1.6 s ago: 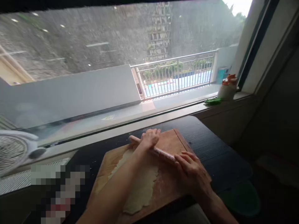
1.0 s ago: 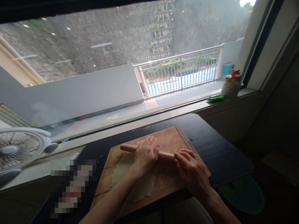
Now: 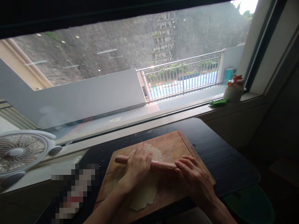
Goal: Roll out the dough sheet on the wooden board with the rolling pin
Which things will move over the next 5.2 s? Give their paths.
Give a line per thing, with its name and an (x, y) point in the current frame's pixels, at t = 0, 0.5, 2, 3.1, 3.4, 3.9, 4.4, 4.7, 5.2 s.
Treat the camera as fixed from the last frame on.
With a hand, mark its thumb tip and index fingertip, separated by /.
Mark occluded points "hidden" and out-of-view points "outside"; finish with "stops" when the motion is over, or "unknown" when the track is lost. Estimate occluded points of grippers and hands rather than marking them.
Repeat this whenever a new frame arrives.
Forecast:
wooden rolling pin with red and white label: (150, 164) (142, 177) (141, 181) (134, 196) (132, 174) (135, 197) (136, 173) (135, 178) (134, 181)
left hand: (150, 156)/(151, 150) (145, 178)/(144, 162) (142, 176)/(142, 163) (134, 201)/(133, 180) (132, 159)/(131, 153) (126, 211)/(126, 192) (127, 162)/(128, 159) (126, 171)/(127, 168) (120, 176)/(123, 180)
right hand: (180, 171)/(175, 162) (180, 172)/(175, 165) (180, 173)/(175, 168) (166, 183)/(161, 177) (146, 152)/(149, 151) (151, 199)/(148, 182) (145, 155)/(148, 155) (146, 162)/(149, 166) (148, 161)/(152, 166)

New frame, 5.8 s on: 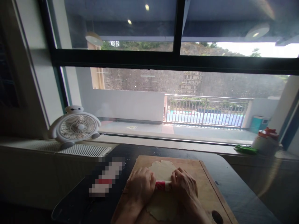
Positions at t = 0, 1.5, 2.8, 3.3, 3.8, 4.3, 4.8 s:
wooden rolling pin with red and white label: (161, 185) (162, 169) (161, 166) (161, 167) (162, 163) (161, 168) (162, 163)
left hand: (153, 172)/(152, 177) (154, 158)/(153, 160) (153, 152)/(151, 153) (153, 153)/(152, 155) (153, 150)/(152, 150) (154, 155)/(151, 158) (154, 150)/(152, 151)
right hand: (176, 173)/(175, 179) (172, 157)/(172, 160) (172, 154)/(172, 155) (172, 154)/(173, 156) (172, 150)/(172, 151) (173, 157)/(173, 160) (172, 151)/(172, 153)

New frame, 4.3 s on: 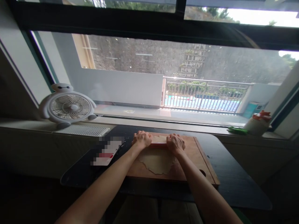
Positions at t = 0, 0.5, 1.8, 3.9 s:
right hand: (170, 136)/(170, 139) (169, 131)/(169, 133) (170, 138)/(171, 142) unknown

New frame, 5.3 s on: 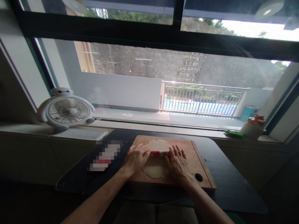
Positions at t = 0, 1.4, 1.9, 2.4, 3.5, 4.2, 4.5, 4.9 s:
wooden rolling pin with red and white label: (156, 154) (156, 148) (157, 157) (155, 145) (154, 143) (153, 149) (150, 142) (154, 149)
left hand: (150, 149)/(151, 150) (150, 138)/(148, 139) (153, 156)/(152, 152) (161, 138)/(158, 141) (149, 135)/(147, 138) (149, 148)/(147, 143) (146, 137)/(144, 138) (149, 148)/(146, 150)
right hand: (167, 155)/(170, 146) (165, 139)/(166, 139) (169, 162)/(172, 151) unknown

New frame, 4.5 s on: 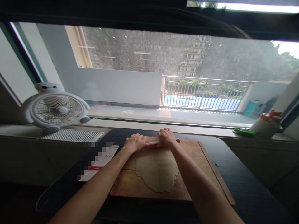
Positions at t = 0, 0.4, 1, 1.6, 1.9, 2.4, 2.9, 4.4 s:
wooden rolling pin with red and white label: (152, 144) (156, 154) (157, 156) (159, 170) (159, 159) (160, 172) (160, 164) (161, 160)
left hand: (146, 138)/(144, 140) (150, 153)/(147, 155) (151, 148)/(150, 146) (151, 162)/(153, 157) (153, 147)/(153, 146) (153, 163)/(153, 159) (154, 151)/(153, 149) (150, 143)/(148, 148)
right hand: (158, 131)/(161, 133) (166, 149)/(167, 152) (168, 152)/(168, 152) (174, 166)/(173, 166) (172, 151)/(172, 154) (175, 168)/(175, 172) (173, 158)/(173, 164) (173, 151)/(175, 160)

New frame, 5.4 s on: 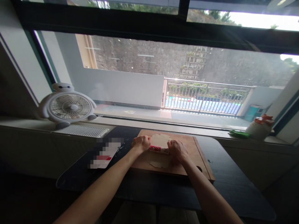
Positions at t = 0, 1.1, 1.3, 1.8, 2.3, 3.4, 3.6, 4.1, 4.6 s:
wooden rolling pin with red and white label: (159, 149) (159, 155) (159, 158) (159, 162) (160, 150) (161, 155) (160, 157) (161, 157) (160, 162)
left hand: (150, 138)/(148, 142) (150, 142)/(148, 147) (149, 149)/(148, 152) (150, 152)/(148, 156) (151, 139)/(148, 144) (151, 145)/(148, 149) (150, 148)/(148, 152) (150, 143)/(148, 148) (149, 152)/(147, 155)
right hand: (170, 142)/(171, 148) (171, 143)/(172, 149) (173, 147)/(174, 154) (173, 155)/(174, 161) (172, 142)/(173, 148) (172, 144)/(174, 151) (174, 145)/(174, 152) (173, 146)/(175, 153) (175, 151)/(176, 156)

